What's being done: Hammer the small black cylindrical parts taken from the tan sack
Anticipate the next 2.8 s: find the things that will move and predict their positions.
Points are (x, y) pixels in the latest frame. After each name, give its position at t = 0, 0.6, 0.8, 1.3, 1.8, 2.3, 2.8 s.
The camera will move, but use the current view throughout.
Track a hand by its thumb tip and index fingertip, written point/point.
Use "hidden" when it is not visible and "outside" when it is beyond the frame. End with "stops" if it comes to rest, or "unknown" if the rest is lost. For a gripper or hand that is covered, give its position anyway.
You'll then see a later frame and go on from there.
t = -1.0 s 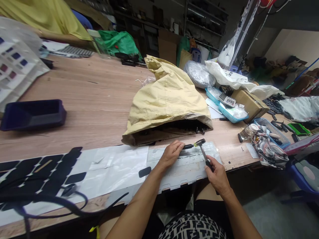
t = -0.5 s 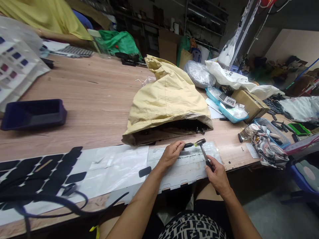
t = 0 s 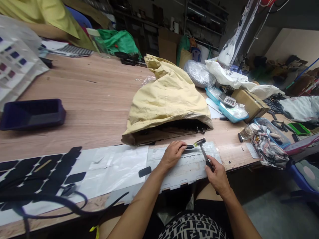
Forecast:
small hammer with black grip: (206, 157) (203, 158) (204, 158) (201, 159) (208, 155) (213, 157) (211, 157)
small black cylindrical part: (188, 147) (189, 150) (188, 150) (186, 150) (187, 149) (187, 205) hidden
left hand: (186, 146)/(188, 147) (188, 149)/(190, 150) (188, 150)/(190, 149) (186, 151)/(190, 149) (186, 151)/(189, 149) (185, 205)/(189, 205) (200, 172)/(201, 166)
right hand: (207, 165)/(205, 155) (209, 167)/(203, 154) (208, 167)/(203, 155) (206, 167)/(200, 155) (207, 159)/(206, 150) (210, 155)/(210, 149) (208, 156)/(208, 149)

